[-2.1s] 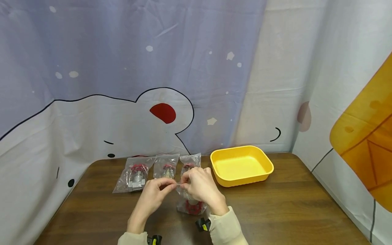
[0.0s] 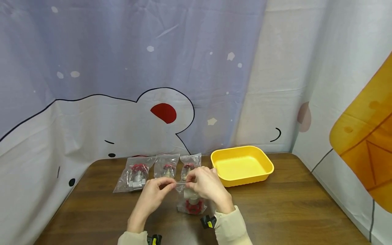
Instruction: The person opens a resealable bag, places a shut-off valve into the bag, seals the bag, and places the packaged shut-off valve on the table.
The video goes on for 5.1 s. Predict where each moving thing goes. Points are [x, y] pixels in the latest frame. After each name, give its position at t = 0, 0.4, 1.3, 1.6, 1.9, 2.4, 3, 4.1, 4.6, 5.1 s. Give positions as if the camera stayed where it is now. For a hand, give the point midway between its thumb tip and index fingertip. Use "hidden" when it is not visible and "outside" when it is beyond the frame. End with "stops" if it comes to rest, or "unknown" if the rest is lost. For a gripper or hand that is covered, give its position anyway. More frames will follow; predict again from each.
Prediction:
right hand: [186, 184] [189, 184] [191, 184] [193, 185] [193, 184] [194, 184] [197, 184] [200, 185] [201, 185] [204, 185]

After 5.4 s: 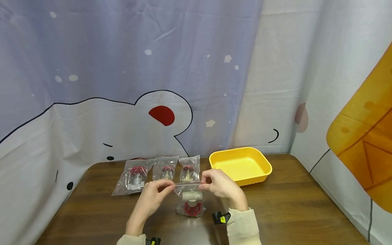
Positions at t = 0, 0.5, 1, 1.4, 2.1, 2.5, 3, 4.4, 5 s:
clear zip bag containing a white valve with red handwheel: [192, 201] [192, 200] [192, 201] [192, 201] [192, 200] [192, 200] [191, 200] [135, 188] [108, 175]
left hand: [176, 185] [175, 185] [176, 185] [175, 186] [176, 185] [177, 185] [182, 198] [133, 186] [105, 174]
right hand: [202, 186] [205, 187] [205, 187] [207, 188] [207, 187] [202, 189] [197, 199] [143, 189] [113, 174]

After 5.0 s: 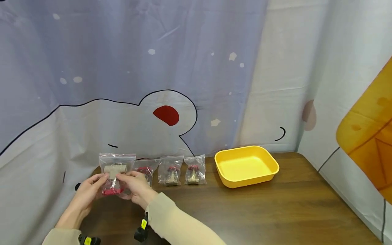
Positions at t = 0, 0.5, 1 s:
clear zip bag containing a white valve with red handwheel: [115, 176] [109, 175] [108, 183]
left hand: [112, 175] [107, 174] [103, 179]
right hand: [119, 175] [113, 176] [112, 180]

